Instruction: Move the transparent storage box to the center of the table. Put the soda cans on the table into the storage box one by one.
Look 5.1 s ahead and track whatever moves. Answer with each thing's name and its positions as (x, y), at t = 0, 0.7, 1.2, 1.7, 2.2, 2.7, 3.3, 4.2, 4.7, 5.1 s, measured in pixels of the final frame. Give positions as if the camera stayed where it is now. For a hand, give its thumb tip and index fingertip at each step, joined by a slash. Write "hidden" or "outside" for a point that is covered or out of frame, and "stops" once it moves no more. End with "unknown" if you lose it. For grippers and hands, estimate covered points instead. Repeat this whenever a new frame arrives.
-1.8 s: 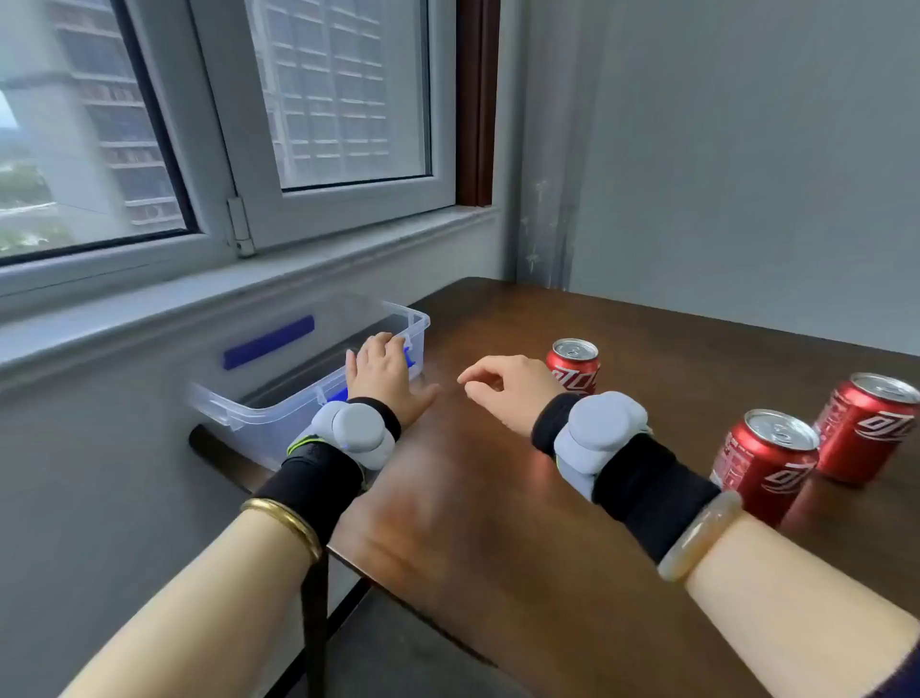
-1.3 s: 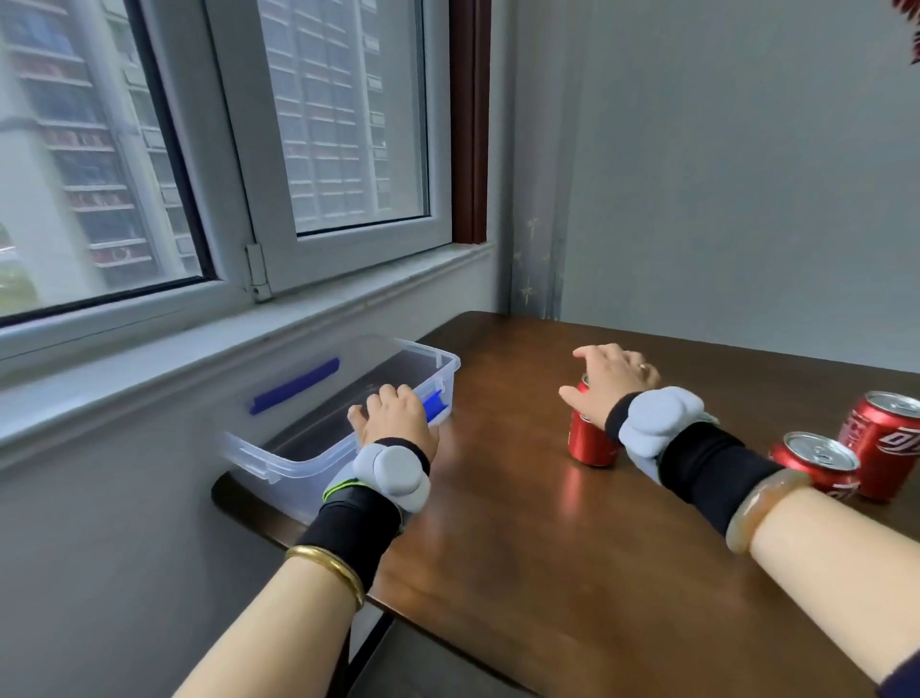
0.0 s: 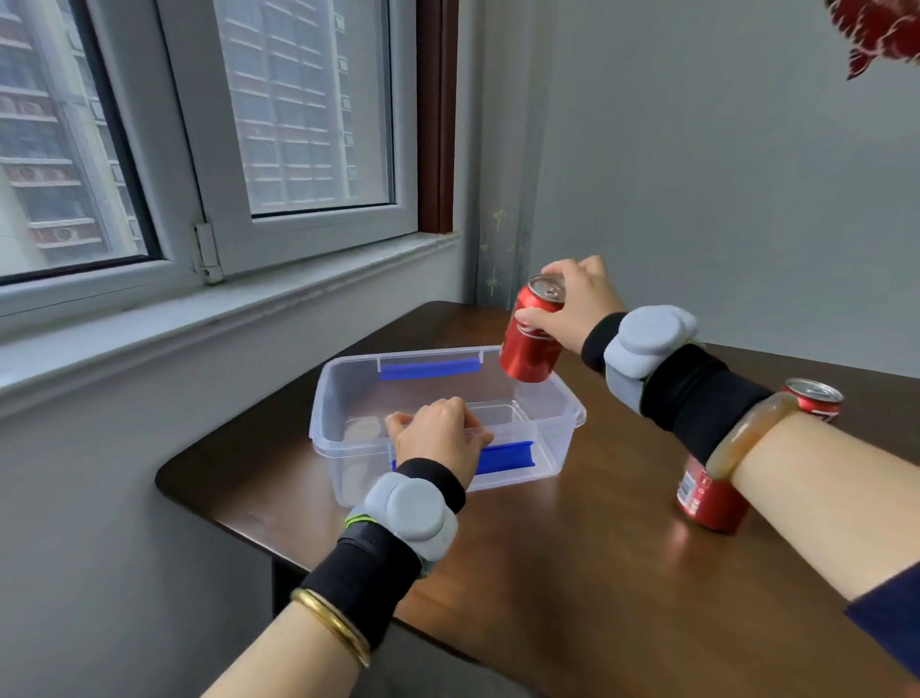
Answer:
transparent storage box with blue latches: (446, 423) (493, 434) (495, 432) (500, 432) (524, 451) stops
red soda can: (535, 331) (445, 413) (434, 450) (441, 448) (455, 463) stops
red soda can: (716, 482) (716, 482) (716, 482) (716, 482) (716, 482) (727, 481) (741, 433) (534, 471) (534, 471) (700, 516)
left hand: (482, 419)/(470, 429) (371, 401)/(339, 388) (371, 413)/(377, 433) (387, 421)/(381, 406) (396, 427)/(411, 414) (394, 438)/(410, 426) (396, 439)/(412, 430) (395, 433)/(413, 419) stops
right hand: (516, 311)/(542, 273) (419, 396)/(444, 357) (404, 437)/(434, 394) (416, 411)/(438, 384) (587, 384)/(586, 370) (704, 428)/(712, 424) (706, 399)/(715, 377) (501, 440)/(507, 415) (498, 430)/(509, 406) (657, 431)/(663, 424)

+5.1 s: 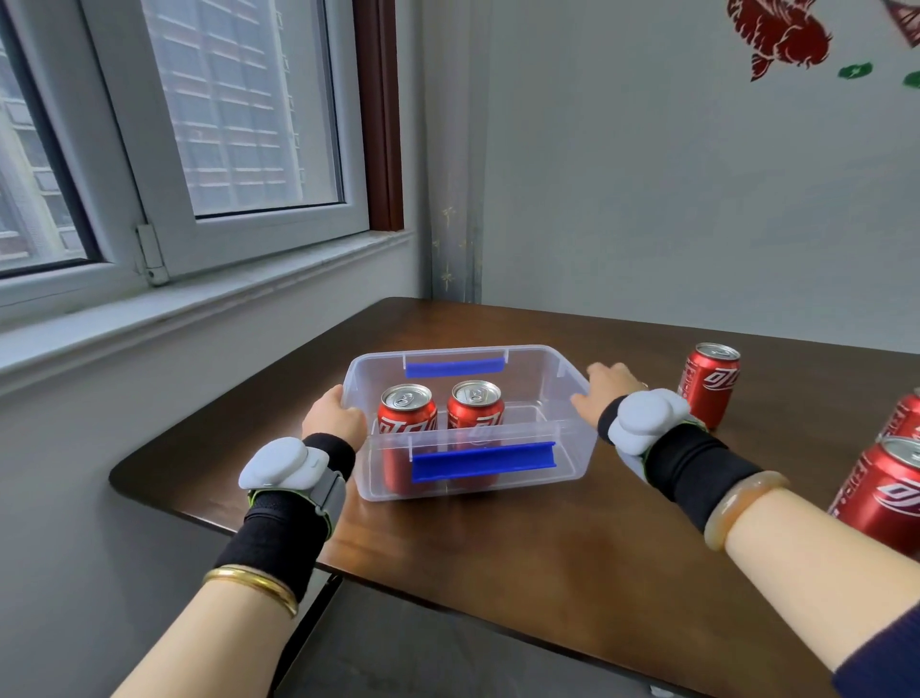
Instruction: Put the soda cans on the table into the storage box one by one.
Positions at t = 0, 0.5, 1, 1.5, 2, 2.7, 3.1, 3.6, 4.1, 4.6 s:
transparent storage box with blue latches: (469, 422) (530, 432) (615, 449) (612, 450) (615, 449) (617, 450) (617, 449) (614, 448) (692, 469) (708, 474)
red soda can: (883, 496) (883, 496) (883, 496) (907, 509) (890, 371) (711, 472) (870, 495) stops
red soda can: (904, 420) (904, 420) (904, 420) (904, 420) (904, 420) (904, 420) (904, 420) (904, 420) (904, 420) (913, 444)
left hand: (351, 414)/(362, 398) (407, 418)/(432, 409) (485, 424)/(509, 416) (479, 423)/(495, 407) (484, 422)/(497, 404) (484, 424)/(507, 412) (485, 426)/(507, 411) (487, 425)/(510, 410) (555, 427)/(561, 406) (578, 391)/(564, 381)
right hand: (584, 393)/(592, 388) (676, 423)/(670, 432) (792, 444)/(788, 455) (856, 453)/(875, 452) (847, 328)/(863, 301) (656, 438)/(663, 409) (686, 398)/(685, 399) (765, 422)/(751, 421) (853, 447)/(852, 450) (918, 399)/(914, 386)

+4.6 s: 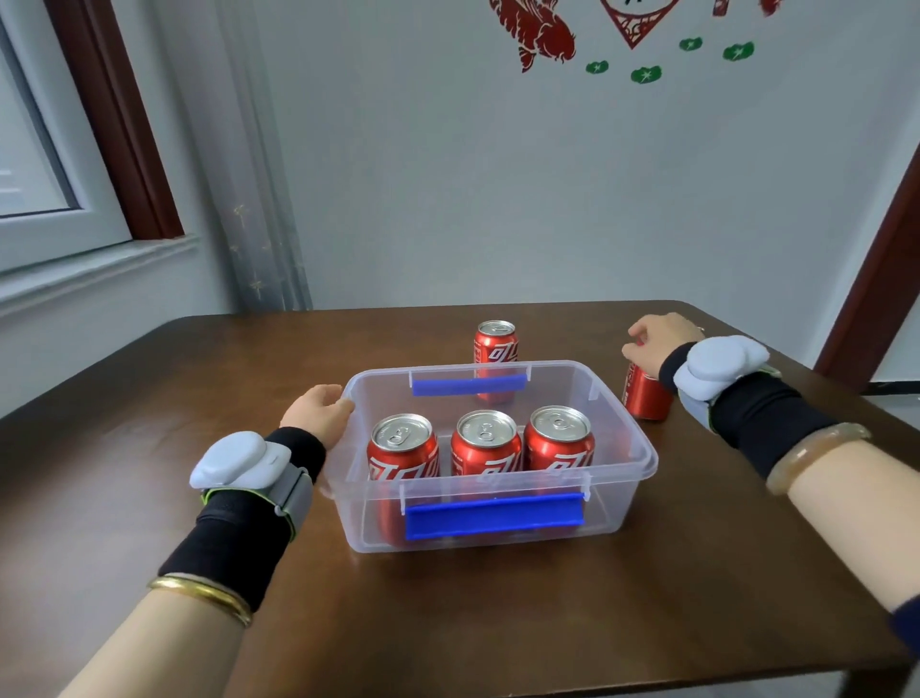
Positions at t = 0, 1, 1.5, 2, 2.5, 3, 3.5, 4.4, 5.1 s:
transparent storage box with blue latches: (486, 455) (516, 453) stops
red soda can: (404, 476) (404, 476) (404, 476) (404, 476) (404, 476) (404, 476) (404, 476) (441, 471) (445, 469)
red soda can: (651, 380) (644, 337) (477, 377) (470, 418) stops
red soda can: (494, 361) (494, 361) (494, 361) (494, 361) (494, 361) (493, 356) (506, 309) (543, 407) (538, 413)
left hand: (349, 401)/(341, 391) (381, 380)/(388, 378) (382, 382)/(389, 381) (381, 383)/(390, 380) (401, 375)/(398, 362) (391, 386)/(395, 366) (394, 388)/(396, 372) (473, 449)/(449, 420) (480, 446)/(451, 409)
right hand: (632, 347)/(633, 336) (627, 321)/(638, 304) (453, 354)/(459, 334) (442, 411)/(448, 387) (458, 344)/(471, 349) (471, 348)/(483, 321) (486, 293)/(495, 266) (514, 391)/(533, 371) (509, 388)/(533, 378)

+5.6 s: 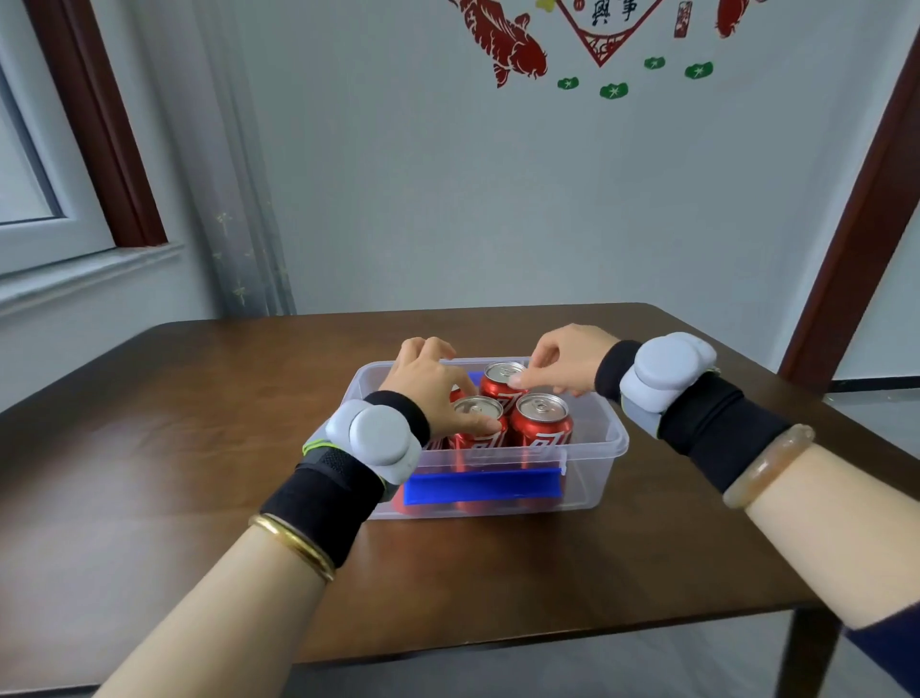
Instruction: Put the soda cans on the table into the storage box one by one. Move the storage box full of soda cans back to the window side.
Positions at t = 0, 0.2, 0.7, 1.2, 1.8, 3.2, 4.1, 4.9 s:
transparent storage box with blue latches: (480, 439) (480, 439) (480, 439) (480, 439) (480, 439) (478, 437) (323, 438) (44, 501)
red soda can: (453, 406) (453, 406) (453, 406) (446, 409) (446, 409) outside stops
red soda can: (503, 402) (503, 402) (503, 402) (507, 399) (505, 403) outside stops
left hand: (499, 423)/(478, 396) (495, 422)/(483, 398) (469, 369)/(457, 353) (470, 394)/(452, 382) (468, 393)/(457, 379) (346, 394)/(347, 411) (159, 413)/(179, 435) outside
right hand: (502, 380)/(528, 385) (515, 420)/(529, 409) (504, 401)/(526, 402) (474, 386)/(492, 385) (473, 391)/(490, 388) (595, 390)/(595, 400) (452, 370)/(456, 396) (195, 392)/(203, 419)

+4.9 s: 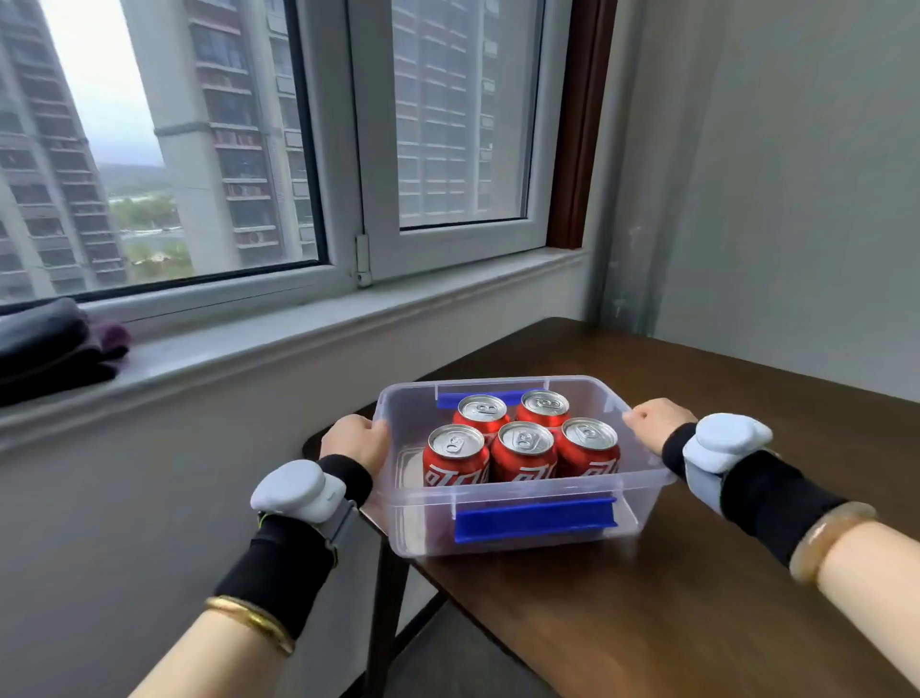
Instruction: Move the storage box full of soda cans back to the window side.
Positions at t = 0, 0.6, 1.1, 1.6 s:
transparent storage box with blue latches: (517, 466) (458, 436) (423, 420) (407, 419)
left hand: (377, 420)/(378, 451) (339, 417)/(348, 442) (311, 404)/(293, 422) (300, 398)/(295, 422)
right hand: (627, 413)/(630, 444) (533, 363)/(535, 385) (486, 343)/(486, 352) (475, 340)/(476, 347)

